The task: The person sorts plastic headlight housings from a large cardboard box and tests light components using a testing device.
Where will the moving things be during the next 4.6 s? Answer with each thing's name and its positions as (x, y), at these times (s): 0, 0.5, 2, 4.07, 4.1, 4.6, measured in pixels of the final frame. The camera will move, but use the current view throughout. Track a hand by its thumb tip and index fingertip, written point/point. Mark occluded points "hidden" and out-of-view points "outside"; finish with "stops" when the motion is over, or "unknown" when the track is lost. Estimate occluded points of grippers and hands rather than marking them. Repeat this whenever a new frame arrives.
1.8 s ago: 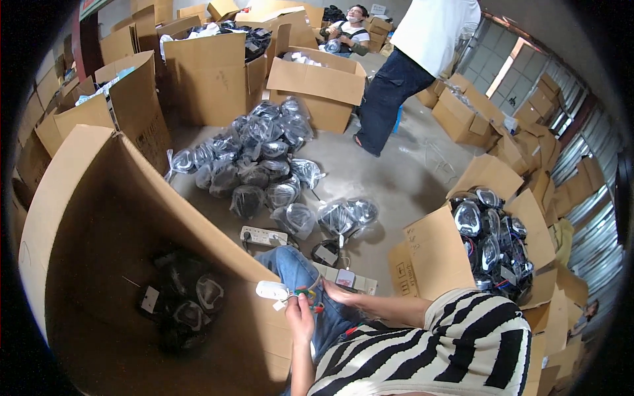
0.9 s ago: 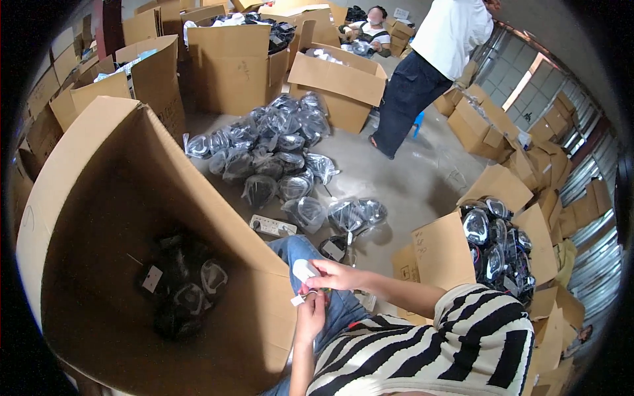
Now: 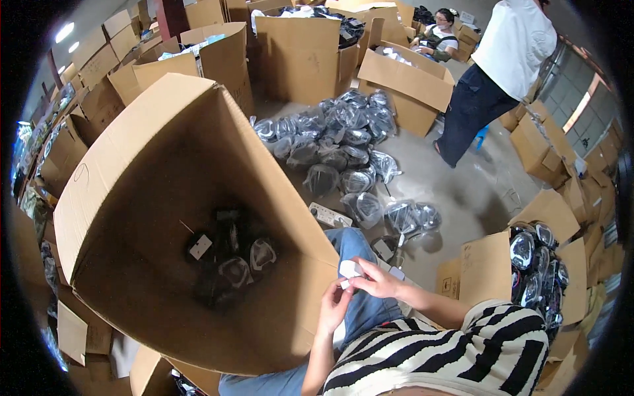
white tester switch with wires: (350, 269) (350, 283) (330, 288) (389, 252) (388, 252) (393, 259)
black headlight housing: hidden hidden (261, 302) (314, 283) stops
left hand: (354, 292)/(350, 281) (345, 297)/(341, 297) (258, 305)/(248, 304) (344, 290)/(350, 290) (344, 290)/(351, 292) (352, 288)/(356, 293)
right hand: (350, 282)/(344, 270) (349, 295)/(342, 280) (331, 297)/(324, 286) (385, 271)/(376, 256) (385, 271)/(376, 256) (392, 276)/(382, 262)

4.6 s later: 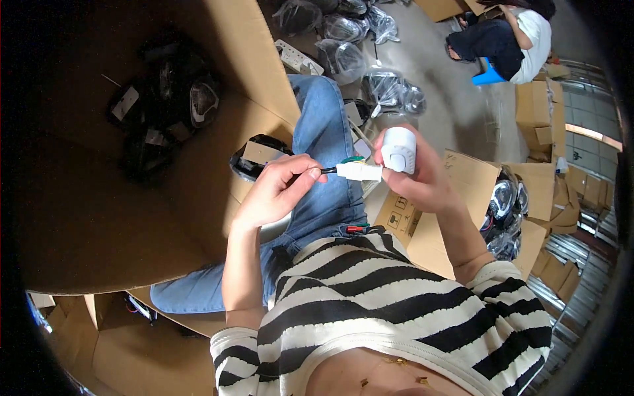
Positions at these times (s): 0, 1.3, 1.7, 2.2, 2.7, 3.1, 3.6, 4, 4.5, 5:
white tester switch with wires: (398, 150) (360, 159) (318, 170) (305, 162) (302, 168) (313, 179) (338, 169) (374, 144) (391, 154) (416, 151)
black headlight housing: (260, 158) (228, 165) (196, 148) (201, 154) (178, 164) (184, 191) (190, 144) (247, 144) (268, 138) (267, 146)
black headlight housing: hidden hidden hidden (155, 146) (154, 189) (155, 195) (184, 191) (207, 173) (234, 165) (239, 188)
left hand: (317, 173)/(321, 180) (201, 148)/(211, 141) (164, 148)/(170, 152) (160, 145)/(162, 149) (167, 174)/(164, 175) (183, 195)/(165, 182) (219, 169)/(199, 147) (288, 181)/(291, 139) (324, 188)/(332, 149) (354, 178)/(355, 150)
right hand: (388, 177)/(380, 148) (361, 169)/(351, 145) (318, 184)/(309, 162) (307, 177)/(295, 153) (305, 180)/(293, 157) (313, 192)/(303, 171) (334, 188)/(320, 167) (365, 176)/(350, 146) (391, 183)/(375, 155) (407, 174)/(398, 143)

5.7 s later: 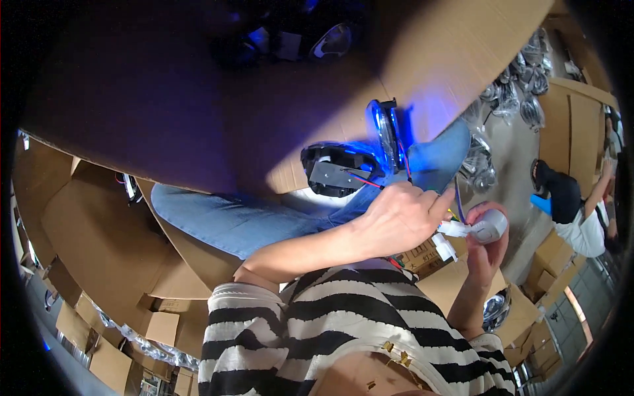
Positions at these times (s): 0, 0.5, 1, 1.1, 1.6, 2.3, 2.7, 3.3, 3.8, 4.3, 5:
white tester switch with wires: (488, 227) (488, 223) (488, 206) (478, 200) (446, 165) (421, 159) (417, 181) (421, 224) (449, 246) (456, 255) (443, 256)
black headlight housing: (386, 136) (379, 126) (357, 111) (344, 90) hidden hidden hidden (312, 142) (372, 172) (383, 185) (375, 186)
black headlight housing: (340, 169) (340, 148) (297, 116) (303, 108) hidden hidden hidden hidden (318, 173) (336, 194) (328, 192)
black headlight housing: hidden hidden hidden hidden hidden (231, 56) (225, 73) (258, 131) (341, 123) (342, 149) (330, 151)
left hand: (438, 217)/(446, 192) (440, 206)/(445, 182) (326, 106)/(346, 84) (262, 75)/(290, 60) (226, 68)/(231, 69) (236, 73)/(230, 73) (255, 91)/(248, 92) (288, 148)/(284, 134) (366, 204)/(375, 187) (372, 226)/(383, 217) (371, 240)/(394, 230)
right hand: (476, 238)/(484, 209) (479, 234)/(483, 205) (502, 213)/(484, 192) (491, 205)/(474, 186) (449, 164)/(441, 157) (417, 167)/(415, 150) (409, 197)/(408, 172) (412, 234)/(413, 210) (431, 259)/(438, 235) (431, 274)/(442, 246) (424, 270)/(434, 246)

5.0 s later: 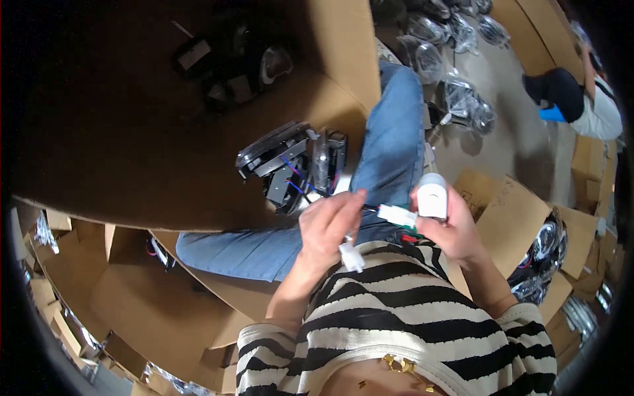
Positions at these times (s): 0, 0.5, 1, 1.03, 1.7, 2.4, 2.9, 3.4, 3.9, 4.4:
white tester switch with wires: (432, 197) (440, 195) (440, 195) (433, 198) (403, 210) (390, 178) (384, 154) (379, 157) (422, 142) (446, 150)
black headlight housing: (328, 161) (323, 169) (302, 203) (294, 211) hidden hidden hidden hidden hidden hidden
black headlight housing: (272, 150) (276, 155) (222, 183) (211, 191) hidden hidden hidden hidden hidden hidden
black headlight housing: hidden hidden hidden hidden (241, 89) (241, 89) (241, 89) (243, 99) (314, 110) (326, 133)
left hand: (354, 214)/(361, 192) (369, 224)/(377, 203) (175, 284)/(181, 270) (154, 306)/(164, 296) (145, 308)/(147, 312) (229, 125)/(229, 124) (229, 103)/(228, 104) (250, 93)/(254, 89) (341, 148)/(348, 135) (372, 163)/(379, 149)
right hand: (419, 221)/(417, 191) (437, 201)/(429, 182) (440, 202)/(429, 185) (432, 207)/(425, 188) (400, 227)/(399, 200) (386, 191)/(382, 167) (383, 173)/(375, 150) (376, 174)/(370, 152) (406, 171)/(401, 142) (435, 174)/(433, 146)

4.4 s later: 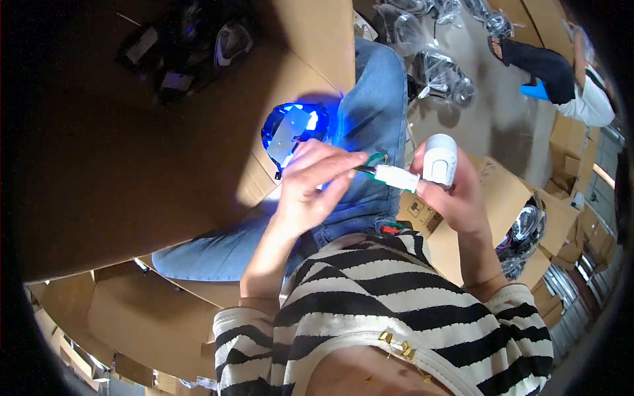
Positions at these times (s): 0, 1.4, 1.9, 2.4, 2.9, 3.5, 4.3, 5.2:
white tester switch with wires: (439, 161) (345, 123) (344, 132) (338, 146) (378, 144) (400, 186) (407, 204) (390, 151)
black headlight housing: (295, 136) (255, 91) (259, 100) (230, 90) (247, 114) (291, 142) (291, 155) (221, 77)
black headlight housing: hidden hidden hidden hidden (232, 161) (251, 170) (257, 190) hidden
left hand: (351, 172)/(360, 157) (207, 90)/(211, 88) (201, 85)/(206, 82) (211, 77)/(214, 70) (292, 166)/(296, 128) (335, 241)/(334, 231) (356, 253)/(362, 252) (189, 83)/(207, 74)
right hand: (424, 189)/(423, 156) (337, 147)/(334, 122) (339, 153)/(334, 132) (336, 166)/(328, 138) (363, 181)/(352, 143) (392, 222)/(373, 184) (404, 230)/(387, 195) (389, 169)/(376, 147)

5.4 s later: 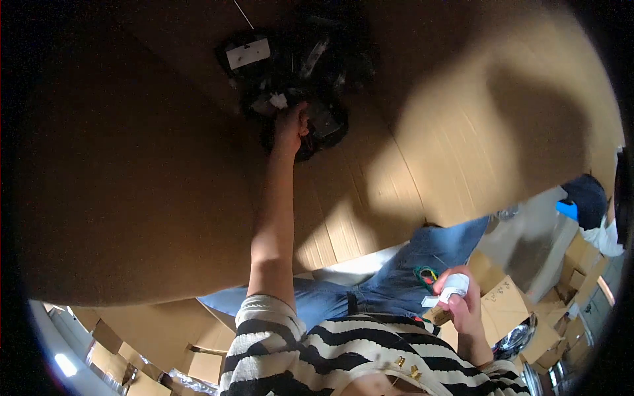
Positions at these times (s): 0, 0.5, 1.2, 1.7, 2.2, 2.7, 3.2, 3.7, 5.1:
white tester switch with wires: (455, 288) (440, 263) (422, 283) (419, 312) (422, 329) (443, 332) (443, 334) (445, 326) (445, 298)
black headlight housing: (322, 122) (328, 123) (311, 147) (307, 180) (367, 252) (372, 286) (373, 288) (367, 287) (344, 164)
black headlight housing: hidden hidden hidden hidden (319, 267) (334, 284) (338, 285) (331, 282) hidden
black headlight housing: hidden hidden hidden hidden (293, 265) (319, 264) (330, 260) (330, 253) hidden
left hand: (299, 107)/(305, 102) (307, 85)/(312, 86) (288, 125)/(294, 120) (254, 171)/(255, 160) (316, 277)/(318, 259) (356, 313)/(364, 305) (367, 312)/(387, 302) (374, 316)/(400, 307) (324, 144)/(326, 147)
right hand: (448, 299)/(443, 281) (435, 270)/(428, 258) (415, 290)/(412, 275) (409, 325)/(412, 309) (414, 339)/(422, 321) (425, 344)/(431, 327) (421, 351)/(427, 329) (425, 335)/(435, 318) (453, 301)/(436, 286)

